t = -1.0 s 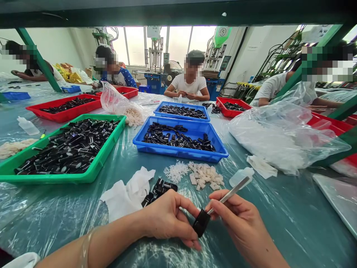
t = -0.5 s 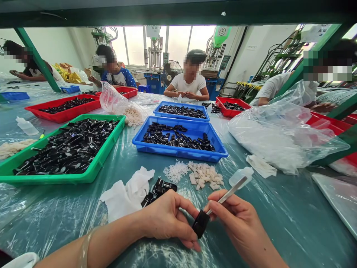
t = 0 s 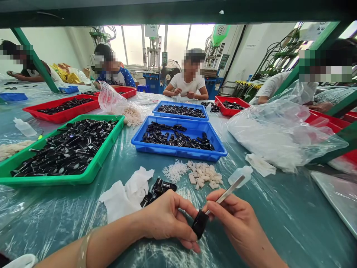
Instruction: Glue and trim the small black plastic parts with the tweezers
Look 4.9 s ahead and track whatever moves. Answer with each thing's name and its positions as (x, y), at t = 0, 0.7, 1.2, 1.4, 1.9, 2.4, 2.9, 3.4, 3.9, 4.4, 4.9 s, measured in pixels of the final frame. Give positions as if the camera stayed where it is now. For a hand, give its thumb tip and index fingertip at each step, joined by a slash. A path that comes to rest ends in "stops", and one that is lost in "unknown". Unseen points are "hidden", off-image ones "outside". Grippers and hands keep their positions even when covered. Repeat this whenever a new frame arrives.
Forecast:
small black plastic shell: (200, 223) (199, 224) (201, 224) (199, 227) (199, 228) (201, 227) (202, 227) (204, 228) (199, 218) (198, 214) (196, 215)
metal tweezers: (226, 194) (225, 195) (226, 195) (225, 196) (225, 196) (228, 198) (215, 232) stops
small white insert: hidden hidden hidden hidden hidden (202, 215) (203, 213) (204, 212) (216, 209) (215, 212) (204, 219)
left hand: (201, 244)/(207, 227) (200, 242)/(206, 228) (205, 229)/(204, 229) (208, 218)/(201, 230) (207, 218)/(200, 234) (208, 230)/(206, 234) (203, 239)/(214, 229) (206, 234)/(224, 228) (201, 225)/(211, 214) (203, 220)/(212, 213) (199, 222)/(210, 218)
right hand: (207, 200)/(206, 202) (206, 200)/(205, 202) (208, 200)/(207, 203) (207, 201)/(206, 205) (206, 202)/(205, 206) (216, 199)/(221, 207) (216, 212)/(209, 211) (213, 216)/(202, 213) (222, 215)/(217, 211) (221, 217)/(214, 213) (214, 222)/(206, 221)

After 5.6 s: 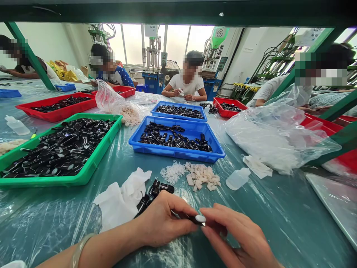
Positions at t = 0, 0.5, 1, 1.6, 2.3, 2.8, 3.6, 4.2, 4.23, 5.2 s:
small black plastic shell: (196, 220) (194, 220) (194, 209) (195, 214) (200, 227) (201, 228) (200, 228) (201, 230) stops
translucent glue bottle: (238, 179) (238, 179) (238, 179) (233, 184) (220, 208) (219, 209) (220, 211) stops
left hand: (199, 228)/(208, 225) (199, 230)/(205, 229) (199, 218)/(199, 218) (202, 225)/(202, 220) (206, 239)/(205, 240) (205, 241)/(206, 240) (206, 242)/(205, 238) (206, 244)/(206, 240) (205, 244)/(206, 240) (204, 246)/(205, 245)
right hand: (211, 225)/(201, 219) (206, 222)/(204, 232) (236, 184)/(267, 168) (228, 184)/(225, 170) (234, 202)/(208, 195) (227, 203)/(207, 196) (229, 206)/(208, 199) (229, 205)/(210, 202) (229, 205)/(210, 202) (221, 213)/(208, 206)

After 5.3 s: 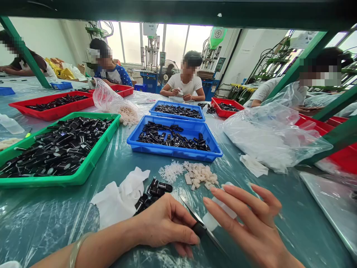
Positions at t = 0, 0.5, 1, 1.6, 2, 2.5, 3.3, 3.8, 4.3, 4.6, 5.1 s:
small black plastic shell: (199, 230) (199, 231) (196, 215) (191, 206) (191, 208) (191, 214) (193, 216) (197, 228) (198, 232) (198, 231) (196, 229)
translucent glue bottle: (220, 208) (219, 207) (219, 195) (226, 181) (233, 177) (232, 177) (232, 176) (226, 196) (222, 209) (221, 210) (237, 174)
left hand: (202, 243)/(203, 243) (203, 243)/(202, 245) (201, 229)/(202, 228) (198, 216)/(198, 215) (198, 222)/(197, 212) (197, 223)/(201, 209) (198, 227)/(203, 217) (202, 244)/(205, 237) (202, 247)/(204, 246) (202, 246)/(204, 246) (200, 248)/(206, 232)
right hand: (220, 211)/(206, 204) (222, 209)/(205, 202) (218, 192)/(210, 177) (214, 182)/(216, 175) (221, 176)/(224, 172) (220, 177)/(226, 168) (221, 176)/(225, 169) (232, 193)/(219, 181) (231, 209)/(212, 198) (229, 210)/(210, 200) (224, 176)/(227, 170)

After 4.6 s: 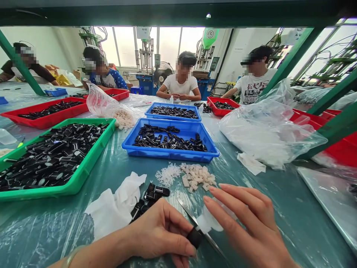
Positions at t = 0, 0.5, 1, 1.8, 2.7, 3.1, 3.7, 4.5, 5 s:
small black plastic shell: (195, 237) (193, 236) (192, 234) (181, 202) (189, 213) (190, 218) (187, 215) (174, 193) (169, 187)
translucent glue bottle: (214, 215) (233, 175) (235, 176) (233, 178) stops
small beige insert: hidden hidden hidden hidden (195, 203) (191, 212) (188, 210) hidden hidden
left hand: (199, 253)/(201, 253) (197, 255)/(203, 237) (196, 251)/(201, 235) (183, 196)/(188, 208) (195, 221)/(196, 223) (196, 225)/(199, 227) (192, 223)/(194, 228) (179, 195)/(180, 199) (171, 180)/(175, 192)
right hand: (225, 214)/(206, 203) (220, 177)/(224, 170) (223, 174)/(228, 168) (196, 190)/(190, 192) (199, 207)/(196, 207) (196, 213)/(186, 214) (194, 215)/(183, 213) (192, 194)/(184, 191) (176, 176)/(173, 184)

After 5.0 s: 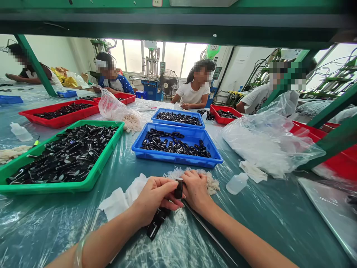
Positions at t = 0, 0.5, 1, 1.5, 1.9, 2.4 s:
small black plastic shell: (178, 188) (189, 205) (196, 217) (196, 217) (195, 215) (194, 214)
tiny clear plastic cap: hidden (200, 198) (201, 210) (199, 212) (198, 210) (197, 209)
left hand: (181, 182)/(184, 193) (196, 203)/(195, 211) (201, 219)/(202, 225) (201, 221)/(202, 225) (201, 220)/(200, 227) (196, 219)/(197, 230)
right hand: (182, 180)/(179, 187) (199, 197)/(201, 200) (203, 211)/(202, 213) (203, 216)/(199, 213) (202, 216)/(195, 212) (201, 215)/(193, 212)

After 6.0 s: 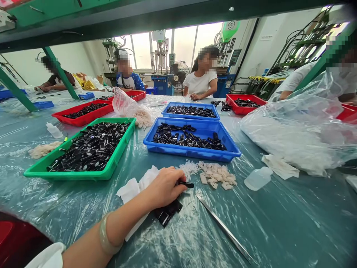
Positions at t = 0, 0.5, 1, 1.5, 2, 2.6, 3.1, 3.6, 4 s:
small black plastic shell: (187, 185) (201, 212) (204, 214) (203, 208) (200, 197) (208, 212) (211, 217) (212, 219) (212, 220)
translucent glue bottle: (258, 179) (258, 179) (258, 179) (258, 179) (259, 177) (234, 196) (231, 203) (230, 204) (231, 205)
left hand: (185, 186)/(185, 185) (203, 204)/(206, 202) (210, 200)/(203, 210) (209, 193)/(206, 209) (211, 201)/(207, 203) (218, 229)/(215, 228) (217, 233)/(216, 235) (216, 234)/(214, 238) (217, 234)/(214, 238)

